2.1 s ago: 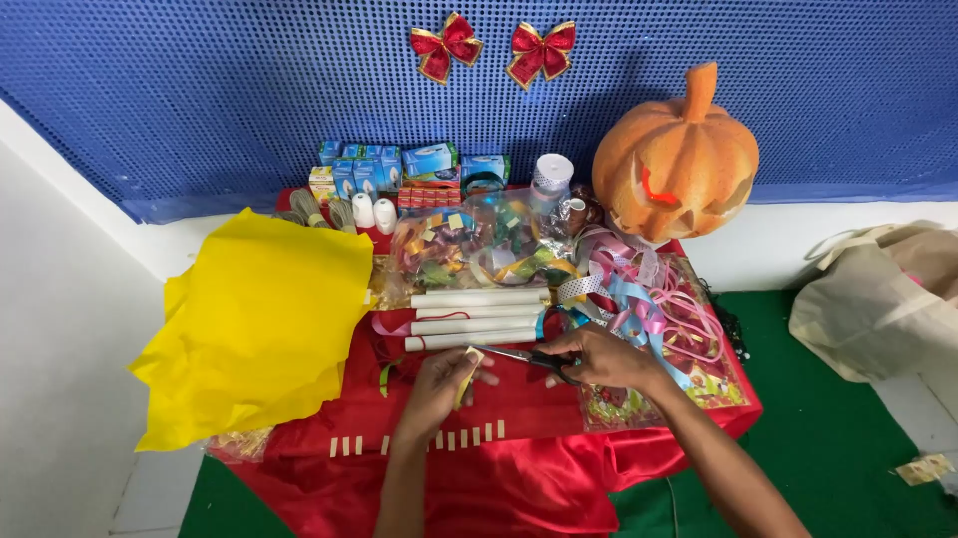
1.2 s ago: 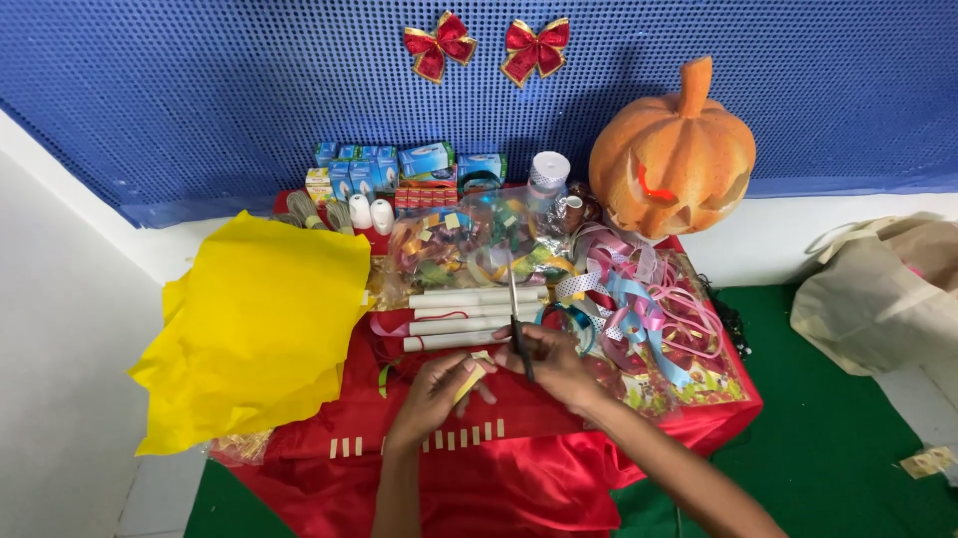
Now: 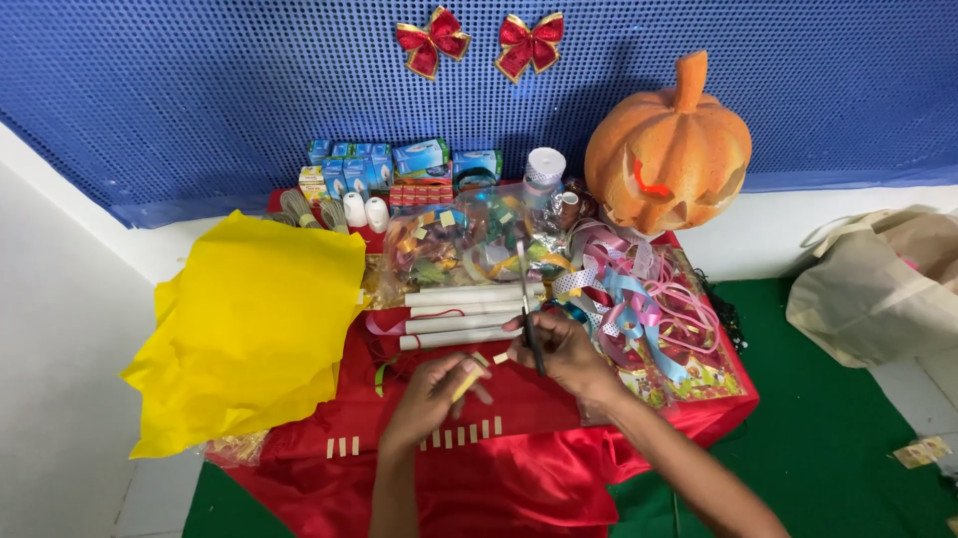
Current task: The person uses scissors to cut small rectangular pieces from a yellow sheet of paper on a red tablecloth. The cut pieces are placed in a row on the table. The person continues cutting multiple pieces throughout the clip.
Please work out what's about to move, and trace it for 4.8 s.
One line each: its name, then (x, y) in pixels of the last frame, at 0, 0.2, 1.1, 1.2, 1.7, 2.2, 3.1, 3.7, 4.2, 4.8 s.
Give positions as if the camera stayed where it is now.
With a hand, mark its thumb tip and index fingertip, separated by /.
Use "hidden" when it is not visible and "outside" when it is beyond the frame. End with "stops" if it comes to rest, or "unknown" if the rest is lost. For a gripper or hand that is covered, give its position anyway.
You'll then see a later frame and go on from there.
black-handled scissors: (527, 315) (509, 359) (477, 405) (482, 400) (503, 325) (462, 323) (472, 318) (524, 357) stops
roll of yellow tape: (465, 384) (423, 366) (375, 354) (377, 353) (459, 364) (473, 375) (475, 372) (461, 367) stops
small yellow tape strip: (500, 359) (512, 404) (512, 425) stops
left hand: (470, 364)/(489, 375) (415, 350)/(438, 345) (345, 332)/(375, 325) (346, 333)/(376, 325) (462, 362)/(474, 339) (474, 368)/(489, 349) (483, 359)/(495, 338) (465, 342)/(477, 357) stops
right hand: (510, 357)/(506, 335) (516, 403)/(510, 383) (511, 419)/(487, 405) (510, 418)/(489, 398) (496, 365)/(502, 341) (480, 349)/(473, 320) (479, 363)/(481, 334) (548, 395)/(536, 366) (539, 392)/(523, 367) (533, 391)/(515, 368)

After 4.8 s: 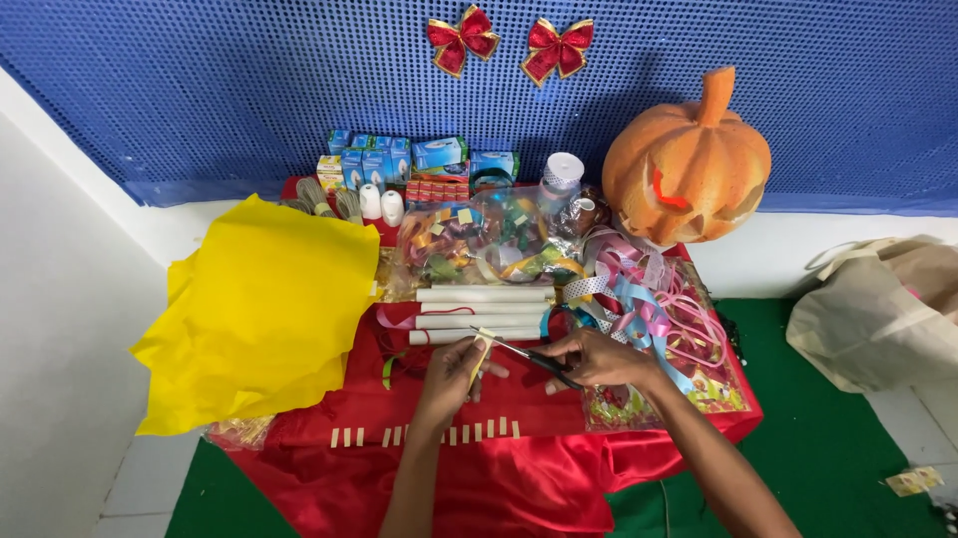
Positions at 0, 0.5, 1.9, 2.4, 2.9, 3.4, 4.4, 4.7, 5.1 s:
black-handled scissors: (531, 356) (532, 360) (531, 359) (532, 359) (535, 352) (543, 333) (531, 363) (545, 341) (528, 315)
roll of yellow tape: (476, 365) (473, 366) (472, 365) (473, 365) (472, 369) (465, 368) (440, 338) (439, 338) (462, 344)
small yellow tape strip: hidden hidden hidden hidden hidden hidden (472, 337) (475, 337) (499, 347)
left hand: (483, 340)/(495, 355) (481, 341)/(494, 352) (480, 341)/(494, 355) (479, 346)/(499, 348) (481, 348)/(498, 351) (474, 346)/(488, 361) (466, 343)/(455, 319) (471, 339)/(454, 321) (497, 348)/(483, 322)
right hand: (543, 392)/(525, 369) (547, 397)/(540, 380) (548, 391)/(530, 365) (549, 391)/(529, 363) (560, 369)/(539, 344) (574, 354)/(553, 323) (560, 375)/(545, 348) (549, 377)/(548, 345) (505, 343)/(508, 325)

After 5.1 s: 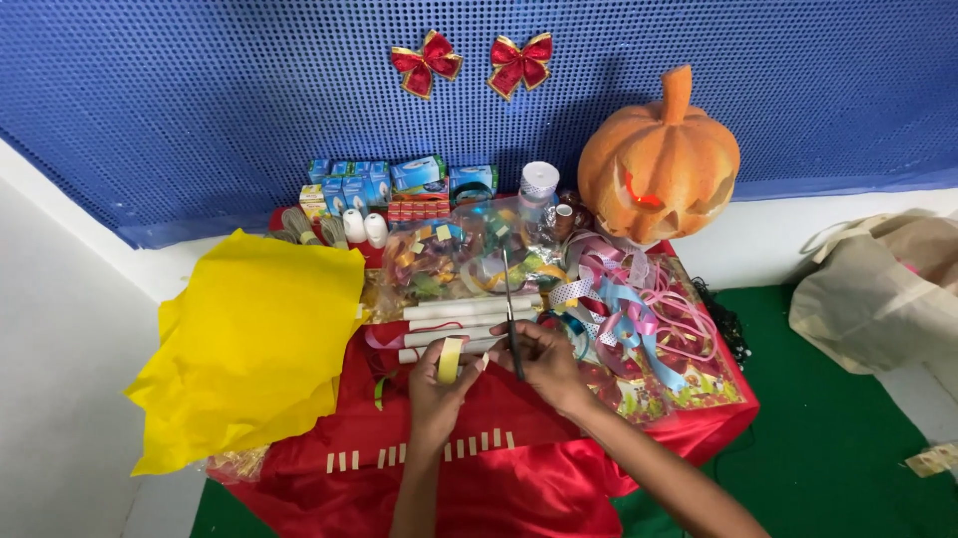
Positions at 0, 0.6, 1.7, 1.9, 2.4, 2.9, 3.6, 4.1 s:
black-handled scissors: (510, 326) (519, 375) (528, 379) (530, 373) (475, 328) (485, 328) (499, 330) (531, 377)
roll of yellow tape: (449, 360) (427, 360) (438, 368) (453, 375) (473, 375) (475, 379) (478, 387) (470, 381)
small yellow tape strip: (485, 360) (516, 412) (522, 438) stops
left hand: (483, 361)/(469, 336) (444, 350)/(446, 334) (434, 357)/(446, 339) (447, 364)/(465, 351) (475, 376)/(490, 355) (477, 381)/(485, 352) (483, 369)/(499, 359) (473, 359)/(491, 367)
right hand: (490, 355)/(492, 338) (518, 407)/(513, 390) (532, 429)/(537, 408) (538, 411)/(539, 391) (480, 357)/(477, 332) (480, 366)/(483, 348) (489, 369)/(494, 350) (551, 420)/(538, 392)

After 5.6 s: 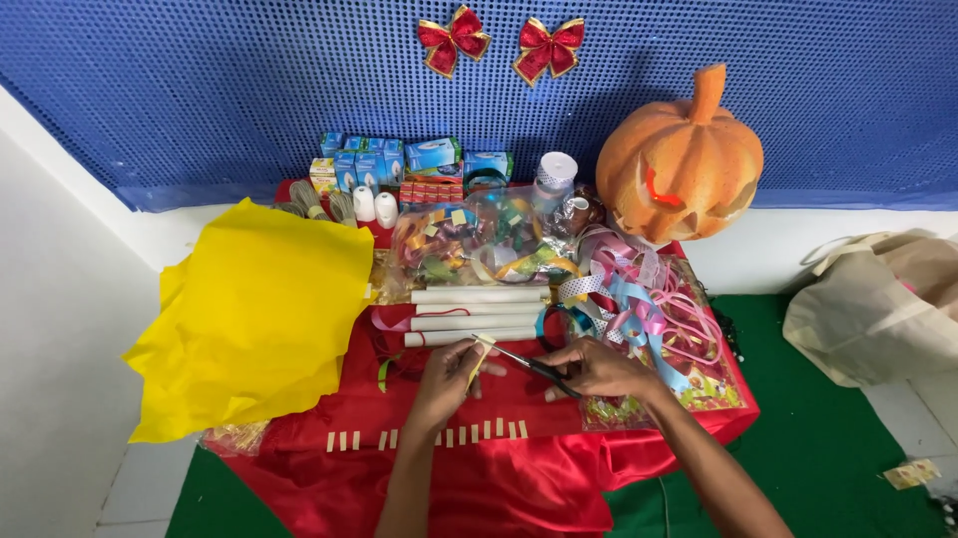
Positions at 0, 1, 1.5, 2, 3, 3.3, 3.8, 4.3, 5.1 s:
black-handled scissors: (531, 365) (539, 350) (536, 364) (538, 369) (523, 320) (533, 361) (518, 403) (518, 398) (482, 318)
roll of yellow tape: (473, 366) (469, 368) (448, 351) (449, 351) (457, 349) (449, 349) (433, 351) (436, 352) (480, 370)
small yellow tape strip: hidden hidden (486, 353) (484, 357) (494, 351) (525, 394) hidden hidden (533, 430)
left hand: (480, 345)/(496, 351) (479, 351)/(494, 359) (477, 356)/(476, 337) (479, 360)/(480, 341) (488, 353)/(481, 340) (466, 337)/(469, 332) (439, 325)/(445, 317) (442, 332)/(449, 319) (481, 365)/(494, 347)
right hand: (548, 399)/(535, 373) (549, 380)/(536, 353) (565, 378)/(542, 352) (565, 380)/(543, 354) (496, 350)/(502, 324) (522, 394)/(526, 368) (540, 430)/(527, 407) (536, 423)/(529, 398) (483, 351)/(487, 322)

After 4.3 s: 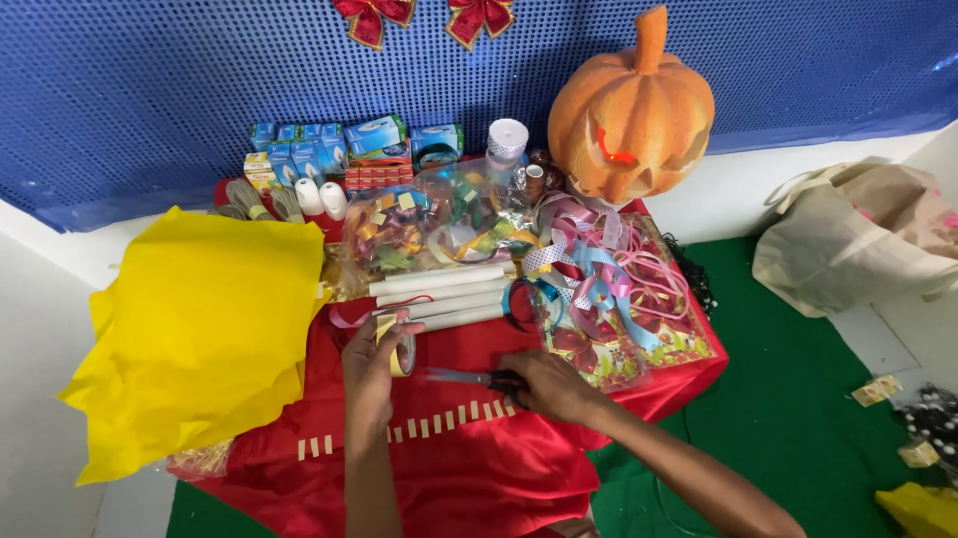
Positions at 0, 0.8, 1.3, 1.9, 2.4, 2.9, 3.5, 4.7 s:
black-handled scissors: (489, 380) (441, 305) (457, 304) (501, 330) (511, 348) (505, 345) (505, 346) (511, 342)
roll of yellow tape: (395, 347) (447, 357) (456, 358) (447, 352) (450, 353) (450, 352) (448, 351) (444, 361)
left hand: (398, 326)/(405, 311) (448, 351)/(460, 332) (458, 352)/(466, 330) (448, 333)/(468, 339) (453, 336)/(472, 340) (453, 334)/(471, 338) (452, 332)/(471, 338) (454, 343)/(468, 359)
right hand: (510, 402)/(501, 378) (445, 338)/(445, 308) (452, 351)/(453, 325) (516, 380)/(506, 345) (534, 386)/(517, 355) (527, 383)/(514, 360) (523, 382)/(514, 361) (542, 355)/(512, 331)

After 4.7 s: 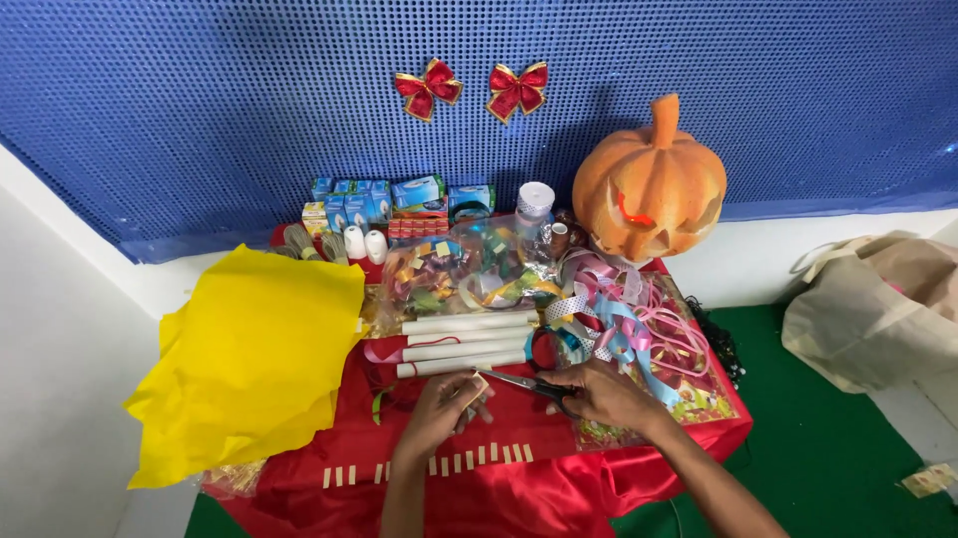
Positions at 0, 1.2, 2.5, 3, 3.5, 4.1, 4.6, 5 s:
black-handled scissors: (534, 386) (532, 339) (520, 426) (510, 440) (512, 432) (473, 341) (461, 346) (473, 344)
roll of yellow tape: (470, 398) (477, 404) (411, 384) (402, 385) (406, 383) (465, 387) (471, 389) (474, 390)
small yellow tape strip: (479, 378) (488, 377) (548, 449) hidden hidden (537, 451) stops
left hand: (481, 380)/(493, 397) (483, 388)/(500, 395) (401, 363)/(422, 363) (383, 357)/(405, 361) (389, 356)/(407, 359) (467, 384)/(479, 370) (476, 386)/(474, 361) (485, 385)/(489, 365)
right hand: (563, 400)/(536, 374) (501, 378)/(500, 359) (547, 440)/(537, 438) (528, 442)/(517, 438) (533, 433)/(518, 427) (482, 372)/(477, 343) (497, 373)/(476, 346) (484, 388)/(479, 366)

